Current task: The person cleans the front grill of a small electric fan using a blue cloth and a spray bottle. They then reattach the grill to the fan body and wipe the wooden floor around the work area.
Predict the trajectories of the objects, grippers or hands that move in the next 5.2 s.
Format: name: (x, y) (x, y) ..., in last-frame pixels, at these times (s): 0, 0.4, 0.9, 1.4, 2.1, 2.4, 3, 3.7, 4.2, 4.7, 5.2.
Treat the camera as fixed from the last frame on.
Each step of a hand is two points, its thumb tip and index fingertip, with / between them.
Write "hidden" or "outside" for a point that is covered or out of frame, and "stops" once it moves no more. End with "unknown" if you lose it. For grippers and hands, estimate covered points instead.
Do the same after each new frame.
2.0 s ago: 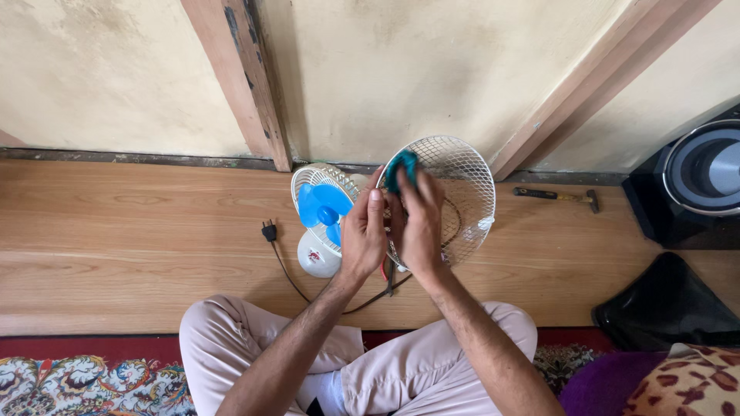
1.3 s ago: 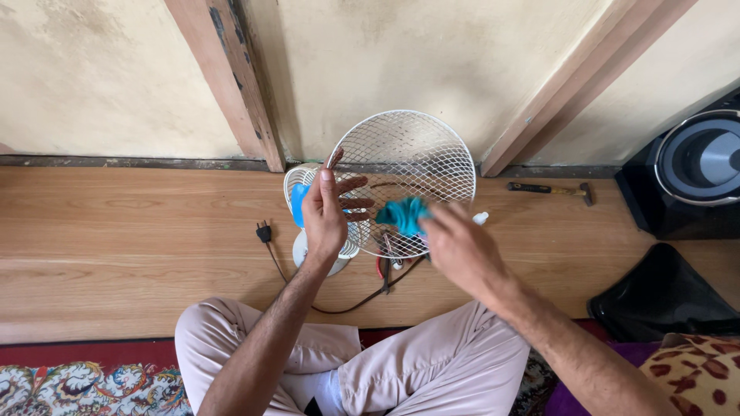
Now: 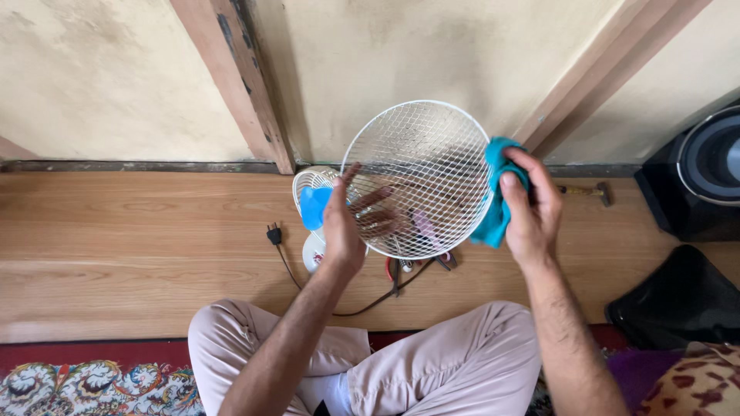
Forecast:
white wire front fan grill: (416, 179) (424, 184) (437, 202) (419, 225) (428, 199) (426, 192) (418, 235) (417, 201) (419, 219) (428, 221) (421, 247)
teal cleaning cloth: (499, 191) (495, 180) (474, 188) (460, 191) (474, 217) (430, 210) (438, 193) (426, 211) (487, 188) (479, 201) (389, 253)
left hand: (336, 180)/(358, 166) (387, 198)/(352, 161) (446, 256)/(440, 244) (380, 215)/(403, 219) (355, 184)/(384, 171) (364, 186)/(395, 172) (388, 218)/(396, 249) (362, 197)/(394, 192) (350, 202)/(389, 203) (395, 220)/(374, 197) (344, 239)/(400, 231)
right hand: (507, 174)/(506, 148) (478, 179)/(502, 150) (487, 194)/(481, 168) (491, 179)/(475, 171) (475, 243)/(483, 220) (417, 246)/(412, 227) (429, 182)/(427, 173) (416, 239)/(412, 214) (497, 195)/(487, 185) (502, 207)/(473, 203) (396, 247)/(393, 222)

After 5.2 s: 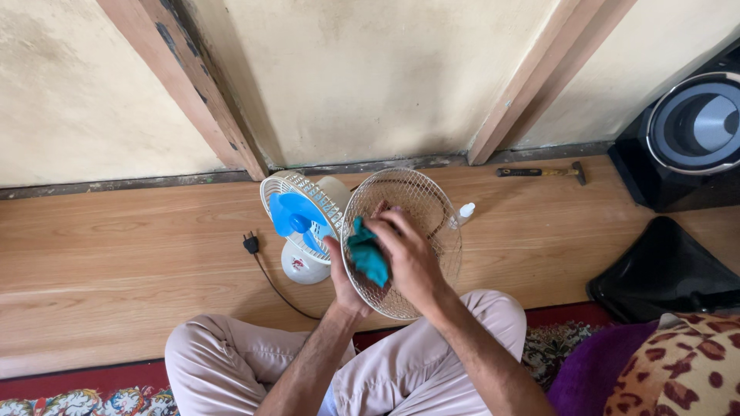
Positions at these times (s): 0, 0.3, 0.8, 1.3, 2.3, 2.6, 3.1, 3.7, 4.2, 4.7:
white wire front fan grill: (402, 243) (406, 246) (411, 251) (400, 237) (413, 243) (435, 256) (407, 234) (412, 250) (399, 243) (404, 241)
teal cleaning cloth: (368, 252) (388, 243) (380, 229) (403, 237) (427, 221) (408, 219) (390, 281) (424, 226) (456, 222) (450, 248)
left hand: (322, 241)/(380, 227) (325, 248)/(385, 221) (360, 250)/(387, 226) (357, 248)/(367, 209) (380, 260)/(392, 221) (388, 265)/(403, 233) (355, 230)/(374, 204) (364, 247)/(386, 222) (355, 242)/(370, 225) (366, 238)/(377, 225)
right hand: (375, 246)/(369, 220) (402, 224)/(395, 200) (400, 250)/(379, 226) (409, 259)/(402, 240) (434, 221)/(435, 203) (409, 223)/(409, 209) (401, 285)/(401, 286) (431, 235)/(430, 227) (466, 217)/(465, 209) (459, 243)/(457, 236)

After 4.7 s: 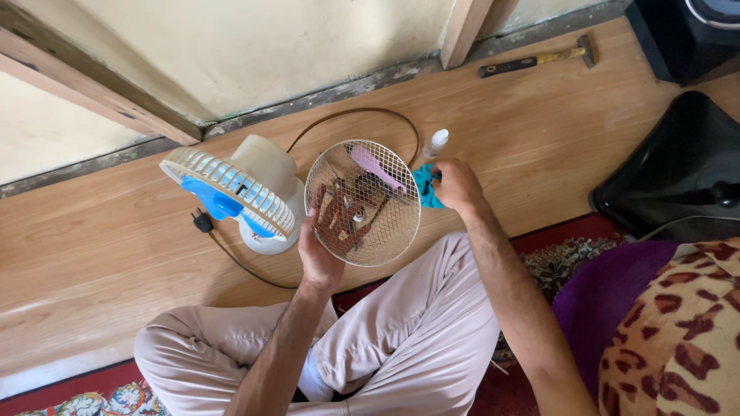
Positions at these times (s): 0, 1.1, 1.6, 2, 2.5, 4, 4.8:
white wire front fan grill: (362, 202) (305, 230) (210, 252) (196, 240) (237, 229) (263, 160) (266, 166)
small white fan with blue blades: (240, 195) (240, 195) (240, 195) (240, 195) (240, 195) (254, 169) (270, 164)
left hand: (310, 211)/(328, 186) (182, 283)/(203, 185) (105, 275)/(124, 204) (110, 255)/(150, 216) (182, 216)/(219, 203) (225, 185)/(205, 163) (199, 146)/(227, 138)
right hand: (436, 180)/(433, 172) (356, 259)/(344, 211) (272, 303)/(258, 276) (230, 292)/(236, 246) (233, 251)/(246, 200) (273, 152)/(286, 95) (260, 150)/(278, 106)

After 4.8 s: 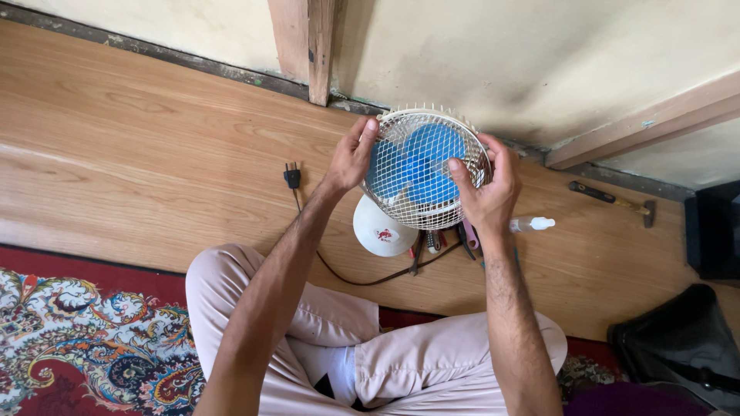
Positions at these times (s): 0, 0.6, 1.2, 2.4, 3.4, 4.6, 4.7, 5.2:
white wire front fan grill: (423, 170) (433, 177) (430, 193) (428, 201) (419, 211) (422, 195) stops
small white fan with blue blades: (416, 169) (422, 156) (429, 164) (428, 176) (424, 184) stops
left hand: (373, 122)/(383, 127) (370, 110)/(378, 110) (385, 120)/(398, 122) (386, 130)/(400, 133) (376, 151)/(389, 149) (402, 159)/(397, 135) (402, 158)/(397, 136) (402, 153)/(400, 135)
right hand: (451, 159)/(482, 135) (511, 151)/(505, 174) (502, 177)/(491, 186) (497, 190)/(484, 202) (481, 211)/(466, 208) (470, 194)/(483, 184) (471, 193)/(487, 179) (473, 190)/(474, 165)

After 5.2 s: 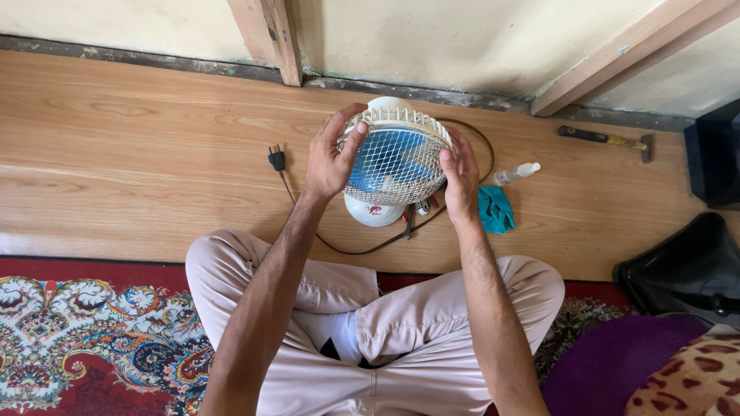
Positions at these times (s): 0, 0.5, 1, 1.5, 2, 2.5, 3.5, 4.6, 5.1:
white wire front fan grill: (393, 164) (393, 164) (394, 166) (393, 166) (388, 163) (382, 163) (386, 154) (422, 116) (423, 117)
small white fan with blue blades: (391, 157) (392, 157) (393, 158) (391, 158) (385, 158) (378, 158) (379, 152) (414, 126) (414, 127)
left hand: (364, 124)/(363, 107) (362, 125)/(364, 109) (361, 128)/(363, 112) (361, 125)/(363, 111) (363, 154)/(348, 109) (362, 154)/(341, 116) (329, 158)/(343, 140) (365, 139)/(362, 115) (365, 119)/(368, 99)
right hand: (446, 153)/(448, 127) (445, 151)/(440, 128) (444, 151)/(440, 130) (447, 150)/(440, 129) (450, 148)/(441, 130) (389, 168)/(422, 107) (396, 148)/(427, 94) (456, 93)/(480, 72) (455, 99)/(478, 77)

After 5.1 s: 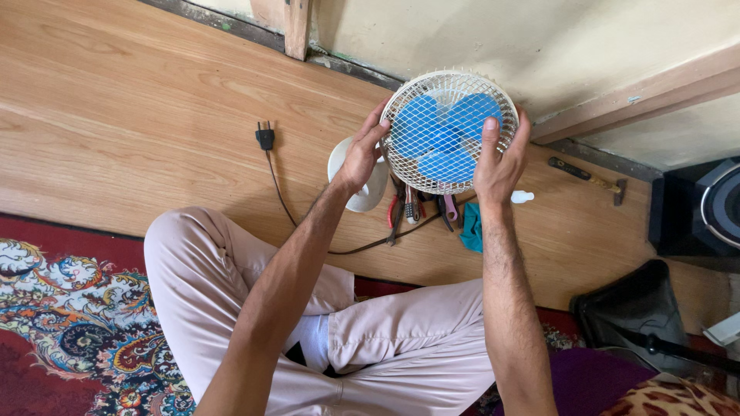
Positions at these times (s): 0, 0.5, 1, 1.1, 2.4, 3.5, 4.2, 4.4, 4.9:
white wire front fan grill: (449, 133) (444, 129) (445, 110) (445, 109) (384, 146) (361, 138) (346, 131) stops
small white fan with blue blades: (437, 141) (433, 139) (435, 121) (436, 121) (380, 148) (370, 141) (353, 136) stops
pink brush: (450, 207) (450, 207) (450, 207) (450, 207) (450, 207) (457, 184) (446, 185) (454, 185) (464, 191)
left hand: (386, 122)/(390, 99) (378, 118)/(383, 98) (391, 148)/(377, 114) (394, 149)/(378, 117) (370, 149)/(333, 107) (433, 170)/(438, 115) (447, 244)/(454, 228) (433, 246)/(436, 230) (430, 230)/(435, 222)
right hand: (493, 124)/(513, 104) (484, 119)/(508, 100) (489, 87)/(513, 83) (489, 86)/(512, 82) (418, 145)/(457, 116) (446, 207)/(459, 188) (445, 203)/(450, 196) (451, 202)/(455, 201) (440, 216)/(459, 200)

